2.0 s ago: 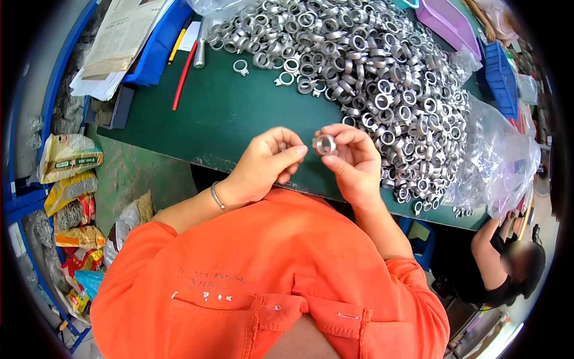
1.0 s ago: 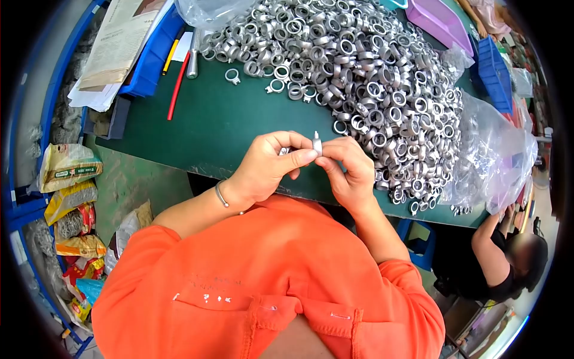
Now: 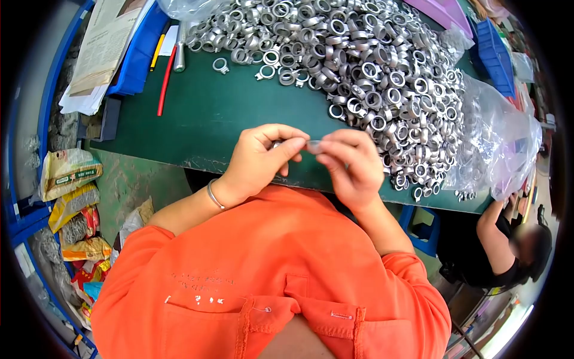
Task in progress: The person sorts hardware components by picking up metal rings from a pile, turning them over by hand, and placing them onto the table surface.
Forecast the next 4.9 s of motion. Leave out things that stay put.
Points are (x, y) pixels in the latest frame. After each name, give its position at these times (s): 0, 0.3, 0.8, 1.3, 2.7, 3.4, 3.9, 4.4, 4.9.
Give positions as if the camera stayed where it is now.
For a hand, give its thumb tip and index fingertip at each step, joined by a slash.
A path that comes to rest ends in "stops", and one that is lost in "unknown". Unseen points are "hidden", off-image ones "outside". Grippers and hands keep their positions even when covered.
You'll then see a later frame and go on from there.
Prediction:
silver metal ring: (314, 146) (293, 166) (294, 156) (276, 140) hidden hidden hidden hidden hidden
silver metal ring: hidden hidden (322, 121) (309, 127) (234, 198) hidden hidden hidden hidden
silver metal ring: hidden hidden hidden (286, 108) (278, 115) (300, 146) (283, 155) (261, 136) (268, 150)
silver metal ring: hidden hidden hidden (312, 107) (312, 107) (312, 107) (312, 107) (296, 123) (300, 143)
left hand: (301, 141)/(306, 139) (299, 142)/(306, 146) (302, 135)/(307, 135) (299, 141)/(301, 137) (238, 186)/(248, 186) (247, 169)/(250, 167) (261, 130)/(289, 143) (277, 137)/(280, 132) (290, 152)/(289, 151)
right hand: (320, 153)/(324, 143) (365, 126)/(369, 112) (329, 134)/(328, 127) (317, 134)/(319, 119) (287, 124)/(285, 117) (304, 157)/(301, 152) (296, 161)/(288, 160) (297, 137)/(301, 130) (315, 137)/(308, 132)

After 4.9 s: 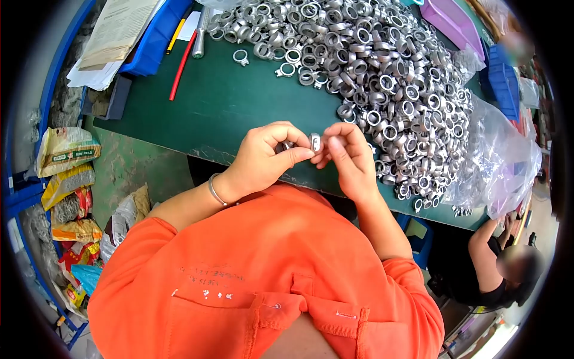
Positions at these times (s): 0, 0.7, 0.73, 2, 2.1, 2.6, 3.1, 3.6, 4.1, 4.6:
silver metal ring: (316, 143) (290, 159) (289, 159) hidden hidden hidden hidden hidden hidden hidden
silver metal ring: (344, 111) (347, 110) (342, 110) (296, 159) (296, 161) (283, 149) (287, 154) stops
silver metal ring: hidden hidden hidden hidden (350, 115) (312, 143) (320, 149) stops
left hand: (307, 151)/(305, 150) (304, 144)/(306, 147) (303, 143)/(305, 146) (296, 140)/(306, 146) (301, 143)/(307, 147) (306, 155)/(306, 151) (308, 161)/(308, 154) (310, 159)/(306, 150) stops
right hand: (332, 139)/(325, 134) (351, 122)/(349, 119) (344, 125)/(344, 122) (339, 135)/(340, 126) (350, 127)/(352, 122) (319, 153)/(319, 148) (317, 162)/(323, 141) (312, 167)/(320, 146) (316, 165)/(321, 143) (315, 167)/(316, 148)

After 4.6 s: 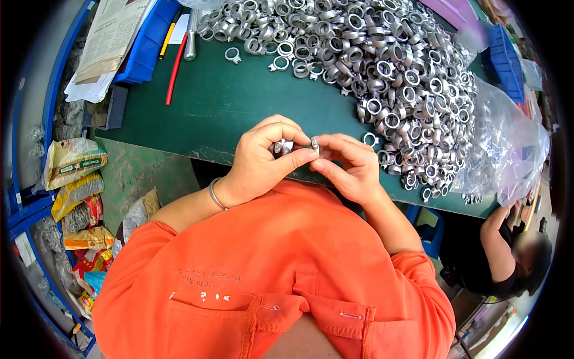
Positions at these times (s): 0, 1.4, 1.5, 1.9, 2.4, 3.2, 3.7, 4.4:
silver metal ring: (370, 139) (353, 144) (339, 157) (331, 161) (326, 158) (297, 146) (288, 136) (286, 139)
silver metal ring: hidden hidden hidden hidden hidden hidden (319, 131) (332, 138)
left hand: (312, 153)/(305, 144) (284, 124)/(298, 121) (285, 128)/(299, 125) (246, 194)/(244, 189) (316, 162)/(320, 150) (304, 128)/(315, 135) (306, 132)/(312, 131) (306, 144)/(306, 137)
right hand: (314, 162)/(314, 142) (355, 152)/(363, 152) (344, 164)/(343, 158) (334, 171)/(333, 164) (335, 163)/(340, 152) (351, 131)/(353, 126) (321, 141)/(320, 141) (337, 145)/(348, 118)

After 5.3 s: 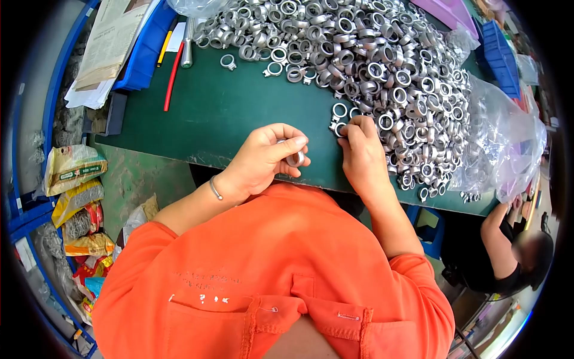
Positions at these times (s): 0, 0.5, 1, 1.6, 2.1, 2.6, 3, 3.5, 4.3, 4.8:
silver metal ring: (295, 158) (285, 149) (283, 145) (290, 163) (284, 158) (275, 160) hidden hidden hidden hidden
silver metal ring: (342, 130) (315, 143) (321, 142) (300, 151) (290, 149) (284, 152) (278, 146) (279, 156) (279, 157) (275, 148)
silver metal ring: (339, 110) (339, 110) (339, 110) (339, 110) (303, 139) (305, 138) (309, 139) (312, 145) stops
left hand: (302, 138)/(305, 141) (309, 152)/(312, 148) (306, 150)/(302, 141) (294, 133)/(312, 141) (297, 137)/(300, 133) (289, 130)/(295, 134) (300, 148)/(302, 147) (299, 140)/(303, 147) (298, 141)/(306, 150) (300, 151)/(305, 142)
right hand: (345, 140)/(347, 135) (322, 153)/(321, 150) (328, 148)/(326, 128) (331, 139)/(325, 124) (322, 136)/(326, 129) (307, 150)/(320, 133) (310, 154)/(321, 131) (308, 158)/(309, 133) (311, 159)/(311, 140) (319, 149)/(313, 134)

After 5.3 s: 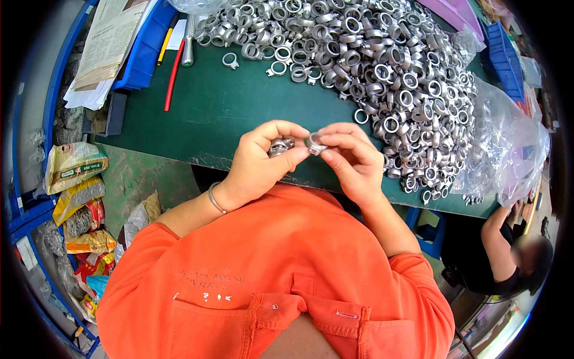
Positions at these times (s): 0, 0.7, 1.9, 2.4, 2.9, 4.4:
silver metal ring: (315, 144) (293, 143) (302, 156) (313, 148) (311, 144) (285, 149)
silver metal ring: (361, 116) (342, 132) (321, 130) (321, 130) (321, 130) (316, 147)
left hand: (303, 153)/(307, 142) (281, 122)/(307, 129) (298, 140)/(303, 120) (305, 148)/(310, 141) (304, 147)/(301, 140) (306, 150)/(308, 151)
right hand: (325, 150)/(323, 137) (343, 141)/(345, 137) (304, 162)/(301, 137) (313, 160)/(318, 129) (313, 157)/(316, 142) (318, 158)/(323, 151)

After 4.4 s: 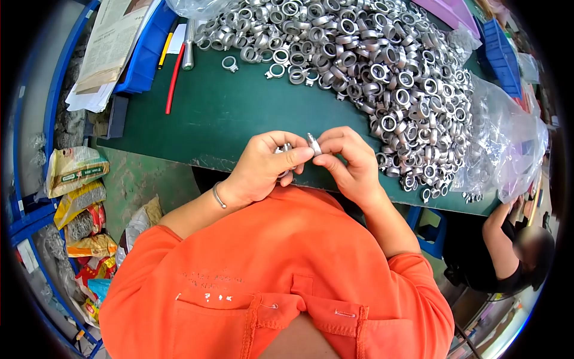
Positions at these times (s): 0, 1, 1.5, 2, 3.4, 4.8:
silver metal ring: (314, 145) (291, 165) hidden hidden hidden hidden
silver metal ring: hidden (383, 168) (375, 164) (342, 190) (320, 204) (294, 174)
left hand: (305, 149)/(306, 150) (301, 165)/(309, 151) (275, 160)/(285, 160) (319, 189)/(325, 176) (310, 203)/(312, 195) (315, 168)/(319, 167)
right hand: (317, 157)/(321, 150) (319, 176)/(311, 164) (379, 172)/(376, 165) (347, 183)/(351, 181) (320, 201)/(322, 184) (326, 175)/(332, 171)

